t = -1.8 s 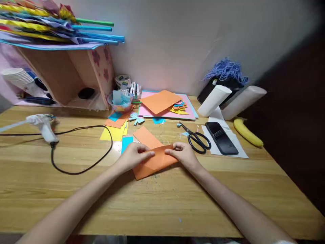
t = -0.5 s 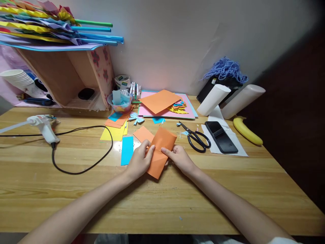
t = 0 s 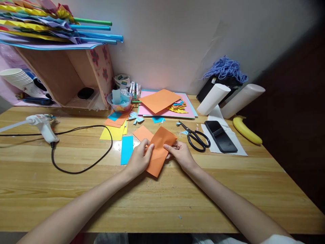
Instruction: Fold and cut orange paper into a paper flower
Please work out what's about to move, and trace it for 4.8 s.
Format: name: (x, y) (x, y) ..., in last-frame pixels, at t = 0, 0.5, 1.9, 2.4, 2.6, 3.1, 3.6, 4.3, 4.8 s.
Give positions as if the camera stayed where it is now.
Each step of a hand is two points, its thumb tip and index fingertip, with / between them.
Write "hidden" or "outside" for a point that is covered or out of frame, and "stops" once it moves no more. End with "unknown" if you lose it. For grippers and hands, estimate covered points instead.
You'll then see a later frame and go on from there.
right hand: (164, 145)/(163, 146) (163, 146)/(163, 140) (169, 141)/(170, 133) (169, 144)/(175, 146) (168, 143)/(175, 146) (168, 144)/(174, 145) (169, 142)/(173, 143) (168, 143)/(173, 143) (159, 153)/(160, 151)

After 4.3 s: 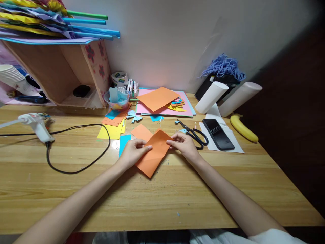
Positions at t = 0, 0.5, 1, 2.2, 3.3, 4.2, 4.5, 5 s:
creased orange paper sheet: (154, 152) (158, 148) (157, 147) (156, 149) (155, 147) (155, 148) stops
right hand: (167, 141)/(171, 141) (157, 152)/(158, 149) (163, 142)/(163, 147) (171, 134)/(170, 140) (162, 149)/(164, 153) (167, 143)/(168, 147) (169, 141)/(170, 145) (169, 140)/(170, 141)

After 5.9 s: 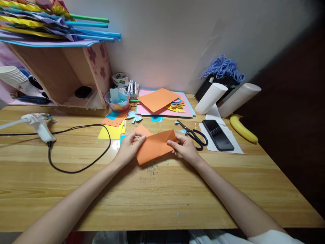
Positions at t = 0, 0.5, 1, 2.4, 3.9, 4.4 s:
creased orange paper sheet: (156, 146) (161, 132) (153, 141) (157, 134) (157, 140) (158, 138)
left hand: (146, 136)/(143, 139) (153, 147)/(155, 145) (154, 147)/(152, 152) (150, 143)/(149, 145) (141, 144)/(138, 146) (136, 132)/(135, 137)
right hand: (167, 142)/(167, 143) (169, 138)/(171, 137) (162, 145)/(163, 145) (166, 140)/(167, 138) (160, 149)/(160, 155) (161, 148)/(162, 156)

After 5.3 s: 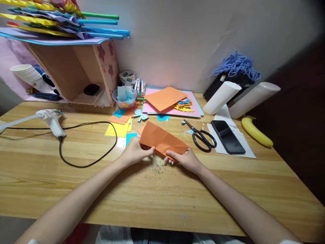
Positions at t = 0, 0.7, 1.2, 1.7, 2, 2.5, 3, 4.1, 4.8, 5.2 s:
creased orange paper sheet: (162, 141) (164, 139) (163, 140) (162, 141) (162, 141) (161, 143) (160, 147) (161, 141) stops
left hand: (155, 150)/(153, 149) (141, 133)/(139, 135) (148, 132)/(148, 137) (144, 128)/(149, 141) (145, 128)/(146, 143) (150, 141)/(152, 143) (151, 147)/(152, 140) (163, 162)/(159, 156) (154, 148)/(151, 150) (153, 145)/(148, 147)
right hand: (166, 152)/(166, 158) (167, 150)/(167, 159) (167, 152)/(166, 157) (166, 152)/(165, 153) (166, 152)/(164, 152) (166, 152)/(164, 150) (168, 152)/(170, 138) (173, 150)/(168, 148) (175, 148)/(176, 152) (174, 143)/(177, 145)

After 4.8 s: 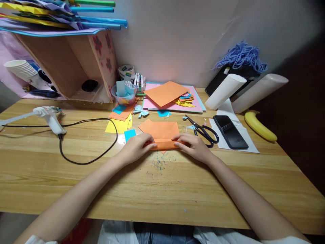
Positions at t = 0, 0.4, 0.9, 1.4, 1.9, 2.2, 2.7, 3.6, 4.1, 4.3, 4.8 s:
left hand: (156, 144)/(152, 146) (154, 142)/(149, 144) (161, 150)/(168, 146) (165, 160)/(171, 149) stops
right hand: (177, 144)/(178, 147) (176, 139)/(178, 141) (175, 139)/(177, 141) (175, 139)/(177, 140) (174, 141)/(175, 137) (174, 142)/(174, 138) (174, 142)/(174, 138) (174, 141)/(174, 140) stops

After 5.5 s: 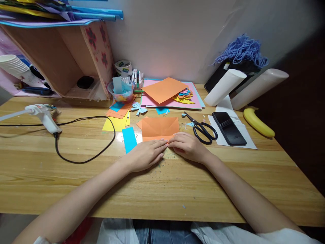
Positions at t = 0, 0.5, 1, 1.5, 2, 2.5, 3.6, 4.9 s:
left hand: (164, 156)/(170, 146) (163, 155)/(169, 147) (162, 156)/(169, 147) (158, 153)/(164, 148) (152, 148)/(150, 154) (149, 145)/(145, 152) (149, 152)/(154, 151) (149, 135)/(143, 122)
right hand: (173, 146)/(168, 150) (180, 144)/(176, 148) (180, 146)/(176, 146) (174, 145)/(176, 147) (175, 145)/(175, 147) (175, 145)/(175, 147) (175, 147)/(170, 148) (175, 137)/(171, 135)

